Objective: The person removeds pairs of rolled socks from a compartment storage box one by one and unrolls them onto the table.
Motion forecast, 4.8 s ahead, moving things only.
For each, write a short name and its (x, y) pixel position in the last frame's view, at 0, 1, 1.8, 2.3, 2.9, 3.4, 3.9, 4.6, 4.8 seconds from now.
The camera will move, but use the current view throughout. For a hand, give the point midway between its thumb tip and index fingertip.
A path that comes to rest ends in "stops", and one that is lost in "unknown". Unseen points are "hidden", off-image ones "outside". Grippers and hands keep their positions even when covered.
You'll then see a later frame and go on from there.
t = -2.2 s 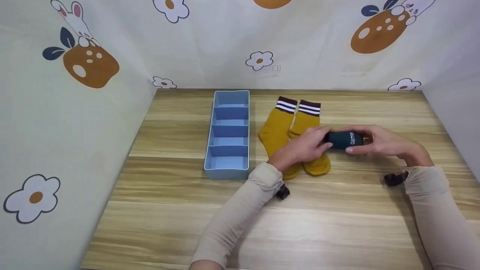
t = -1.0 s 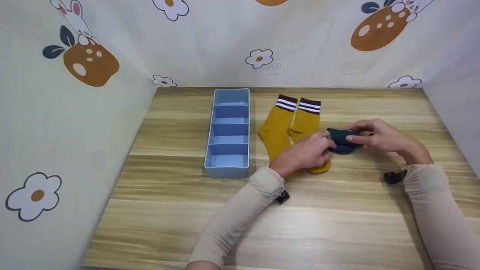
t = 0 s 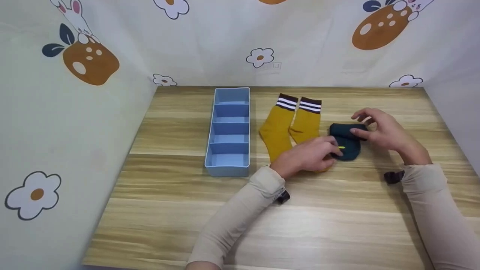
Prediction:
dark green ankle sock: (347, 140) (345, 138) (346, 137) (346, 135) (345, 132) stops
left hand: (335, 161) (336, 164) (335, 165) (335, 164) (334, 164) (335, 165) (336, 166) (332, 148) (334, 148)
right hand: (349, 129) (350, 129) (351, 121) (350, 116) (347, 113) (344, 110) (342, 108) (351, 118) (351, 121)

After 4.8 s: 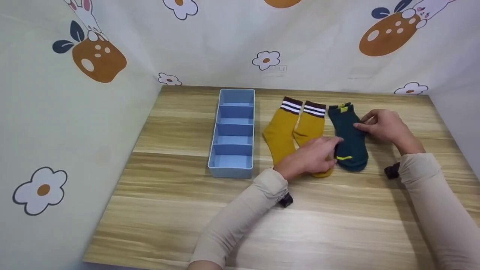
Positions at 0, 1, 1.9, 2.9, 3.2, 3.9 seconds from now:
dark green ankle sock: (349, 135) (351, 135) (353, 135) (366, 134) (369, 132) (370, 132)
left hand: (338, 153) (340, 158) (336, 154) (344, 158) (341, 159) (341, 163)
right hand: (355, 126) (355, 130) (358, 124) (369, 120) (375, 121) (367, 152)

